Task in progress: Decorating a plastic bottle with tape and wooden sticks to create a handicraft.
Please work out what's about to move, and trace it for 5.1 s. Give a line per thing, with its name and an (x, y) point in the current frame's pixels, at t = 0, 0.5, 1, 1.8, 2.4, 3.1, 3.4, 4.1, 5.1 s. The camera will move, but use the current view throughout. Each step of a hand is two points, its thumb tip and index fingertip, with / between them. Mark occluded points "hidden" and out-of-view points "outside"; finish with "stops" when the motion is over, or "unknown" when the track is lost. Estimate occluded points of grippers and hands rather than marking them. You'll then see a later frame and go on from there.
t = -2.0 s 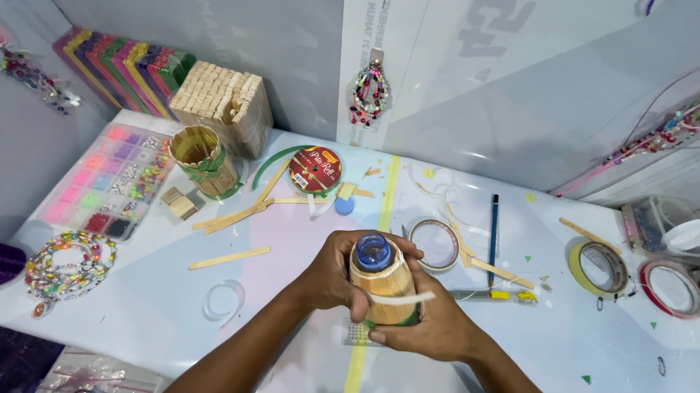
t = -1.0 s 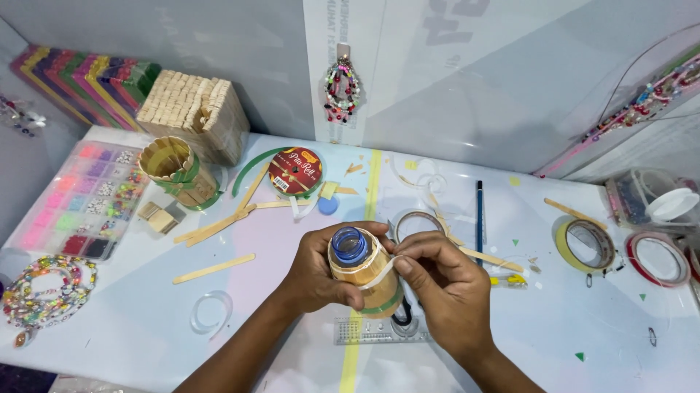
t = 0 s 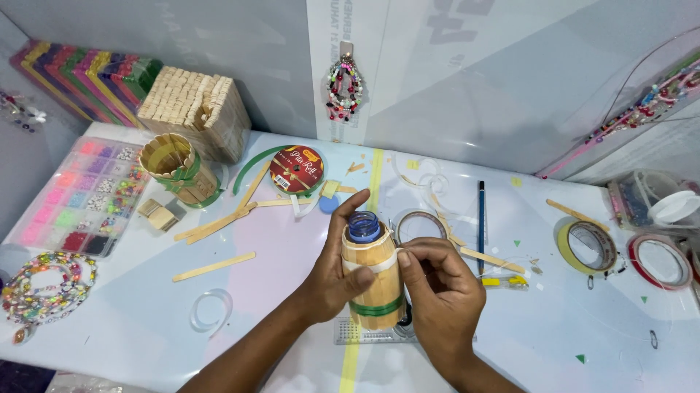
plastic bottle covered in wooden sticks: (372, 273) (373, 259) (362, 266) (365, 263) (367, 266) (370, 262) (367, 261) (344, 244) (334, 246)
white tape strip: (381, 266) (379, 262) (370, 267) (375, 264) (376, 264) (380, 256) (378, 260) (356, 236) (339, 222)
yellow utility knife: (503, 282) (503, 282) (503, 282) (503, 282) (503, 282) (503, 282) (503, 282) (463, 282) (535, 327)
left hand: (371, 272)/(367, 195) (354, 248)/(366, 189) (372, 274)/(369, 191) (377, 275)/(365, 187) (375, 268)/(369, 189) (388, 258)/(354, 181) (384, 263)/(345, 177) (350, 243)/(317, 163) (316, 226)/(332, 169)
right hand: (403, 255)/(403, 256) (404, 261)/(409, 255) (398, 281)/(397, 265) (396, 269)/(396, 260) (397, 266)/(396, 263) (394, 262)/(394, 262) (398, 264)/(393, 259) (480, 277)/(468, 269) (552, 329)/(536, 333)

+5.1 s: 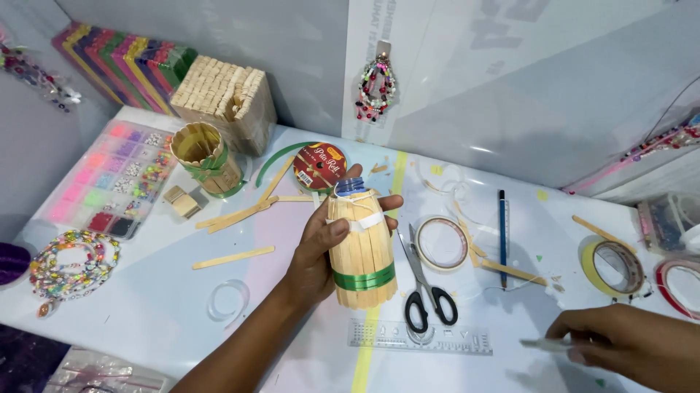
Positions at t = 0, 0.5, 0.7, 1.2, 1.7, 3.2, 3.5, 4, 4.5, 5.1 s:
plastic bottle covered in wooden sticks: (360, 247) (365, 263) (368, 268) (373, 270) stops
white tape strip: (366, 223) (372, 243) (376, 250) (384, 254) stops
yellow utility knife: (553, 345) (501, 285) (444, 282) (430, 275) (430, 275) (421, 274) (418, 272) hidden hidden hidden
left hand: (345, 226)/(361, 169) (350, 243)/(379, 177) (355, 251)/(383, 183) (361, 254)/(386, 182) (362, 254)/(387, 183) (366, 253)/(386, 183) (367, 253)/(385, 183) (366, 256)/(379, 176) (368, 254)/(384, 179) (366, 252)/(384, 180)
right hand: (572, 349)/(554, 351) (504, 306)/(485, 246) (459, 298)/(444, 264) (437, 282)/(405, 265) (436, 277)/(398, 262) (422, 285)/(394, 257) (423, 281)/(396, 252) (422, 299)/(398, 261) (419, 302)/(389, 265) (411, 308)/(389, 261)

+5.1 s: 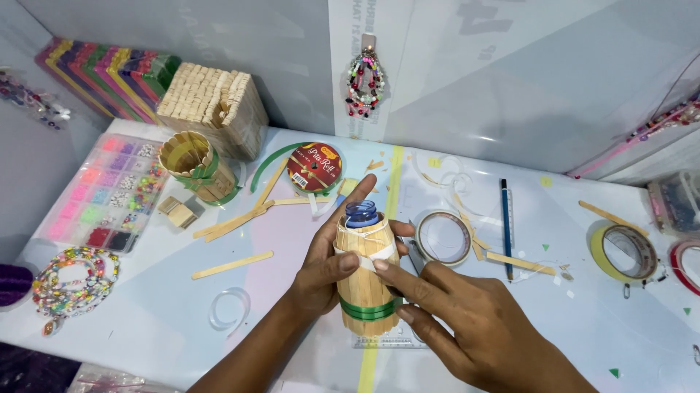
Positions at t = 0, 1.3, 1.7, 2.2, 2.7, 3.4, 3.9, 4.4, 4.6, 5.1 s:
left hand: (354, 258)/(374, 179) (358, 258)/(378, 182) (357, 258)/(377, 182) (359, 258)/(377, 183) (355, 257)/(380, 184) (357, 257)/(385, 188) (357, 257)/(383, 187) (360, 256)/(378, 183) stops
right hand: (408, 311)/(382, 264) (445, 279)/(392, 264) (439, 278)/(390, 261) (415, 286)/(389, 254) (417, 291)/(392, 260) (432, 286)/(392, 261) (431, 280)/(394, 258) (418, 285)/(392, 251) (418, 287)/(392, 253) (425, 282)/(391, 264)

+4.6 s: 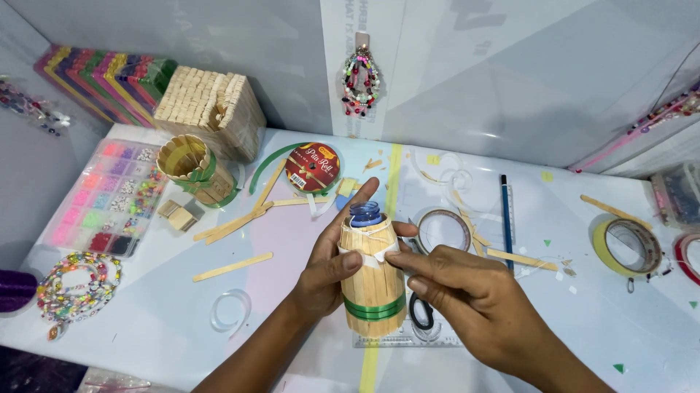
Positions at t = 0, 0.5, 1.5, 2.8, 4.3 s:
right hand: (416, 287)/(389, 252) (423, 282)/(387, 263) (439, 271)/(391, 261) (428, 278)/(388, 261) (411, 286)/(381, 252)

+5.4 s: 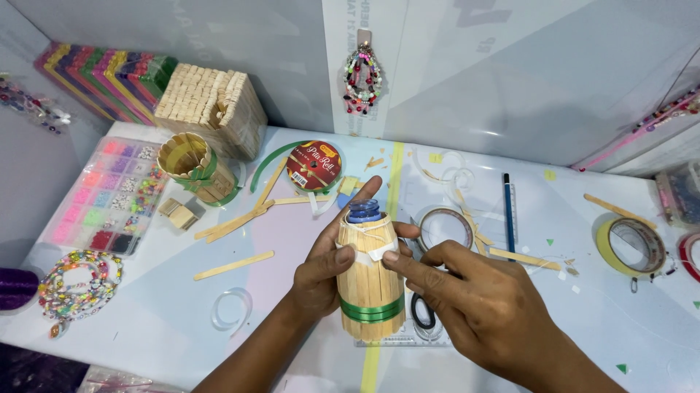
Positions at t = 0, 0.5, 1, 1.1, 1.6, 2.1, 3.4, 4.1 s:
plastic bottle covered in wooden sticks: (369, 272) (371, 264) (372, 250) stops
white tape strip: (377, 253) (381, 250) (396, 251) stops
left hand: (350, 252)/(377, 181) (360, 260)/(363, 172) (392, 289)/(334, 178) (391, 289)/(333, 177) (389, 294)/(333, 176) (390, 297)/(336, 178) stops
right hand: (434, 276)/(391, 255) (418, 280)/(394, 248) (436, 275)/(418, 245) (439, 273)/(418, 241) (424, 289)/(410, 259) (430, 290)/(412, 262) (429, 286)/(408, 261) (426, 287)/(404, 259)

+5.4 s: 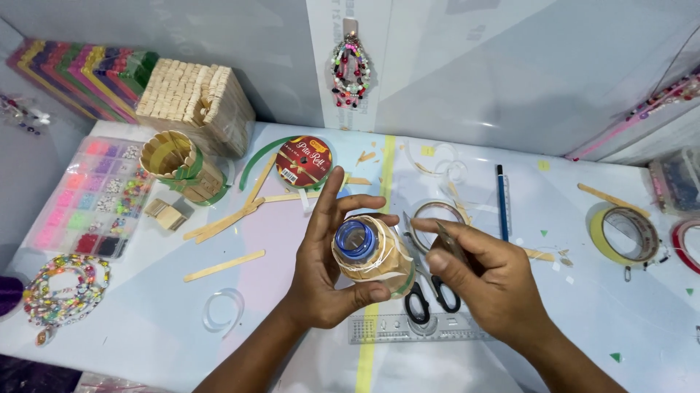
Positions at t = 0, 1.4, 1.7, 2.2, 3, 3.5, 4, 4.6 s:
plastic bottle covered in wooden sticks: (371, 253) (372, 250) (374, 250) (370, 246) (371, 250) (373, 252) (376, 243) (375, 225)
white tape strip: (385, 274) (385, 262) (386, 263) (388, 262) (390, 265) (393, 265) (416, 226) (410, 224)
yellow utility knife: (454, 249) (453, 273) (448, 271) (444, 267) (455, 254) (462, 260) (474, 249) (469, 247)
left hand: (383, 296)/(336, 172) (385, 280)/(336, 172) (392, 281)/(337, 172) (397, 273)/(336, 174) (395, 280)/(333, 172) (394, 281)/(333, 170) (365, 230)/(351, 174) (403, 247)/(382, 194)
right hand: (431, 258)/(418, 222) (405, 262)/(410, 256) (406, 260)/(406, 256) (404, 259)/(405, 264) (404, 260)/(424, 268) (405, 259)/(422, 250) (433, 229)/(433, 236) (427, 229)/(432, 235)

